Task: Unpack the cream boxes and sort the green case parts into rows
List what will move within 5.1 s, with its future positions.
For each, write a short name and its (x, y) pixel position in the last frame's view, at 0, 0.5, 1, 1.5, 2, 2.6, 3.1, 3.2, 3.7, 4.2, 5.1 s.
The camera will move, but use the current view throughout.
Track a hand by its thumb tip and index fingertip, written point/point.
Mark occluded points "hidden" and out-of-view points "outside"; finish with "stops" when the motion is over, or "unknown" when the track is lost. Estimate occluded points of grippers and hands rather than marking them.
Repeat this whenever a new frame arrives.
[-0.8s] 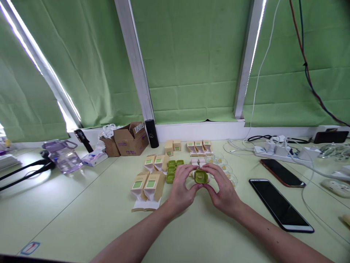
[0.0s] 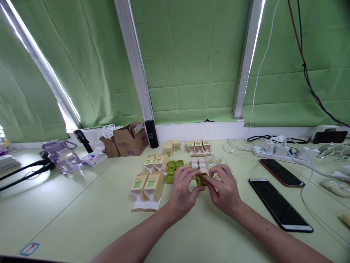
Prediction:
green plastic case shell: (201, 180) (201, 182) (201, 181) (200, 178) (196, 174) (181, 161) (181, 161) (181, 161) (183, 162) (185, 165) (186, 167)
small pale yellow insert clip: hidden hidden hidden (200, 179) (200, 178) hidden hidden hidden hidden hidden (191, 179)
left hand: (203, 186)/(201, 174) (203, 187)/(203, 175) (203, 186)/(204, 175) (201, 184)/(201, 172) (195, 179)/(195, 169) (181, 164)/(178, 157) (181, 164)/(178, 159) (182, 164)/(178, 159) (182, 161)/(180, 166) (181, 162)/(184, 168) (184, 171)/(187, 174)
right hand: (208, 179)/(201, 178) (208, 180)/(201, 181) (207, 179)/(203, 182) (207, 179)/(203, 183) (207, 181)/(203, 183) (197, 182)/(196, 187) (192, 180)/(193, 182) (191, 180)/(193, 181) (191, 194)/(193, 196) (191, 202)/(193, 205) (200, 185)/(196, 180)

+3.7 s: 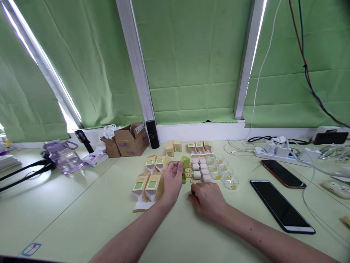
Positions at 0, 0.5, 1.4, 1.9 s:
green plastic case shell: (185, 162) (187, 166) (188, 167) (184, 186)
left hand: (184, 162)/(182, 167) (183, 163)/(186, 169) (186, 172)/(189, 175) (181, 189)/(186, 194)
right hand: (193, 194)/(195, 197) (193, 202)/(195, 205) (201, 186)/(197, 180) (203, 185)/(197, 179)

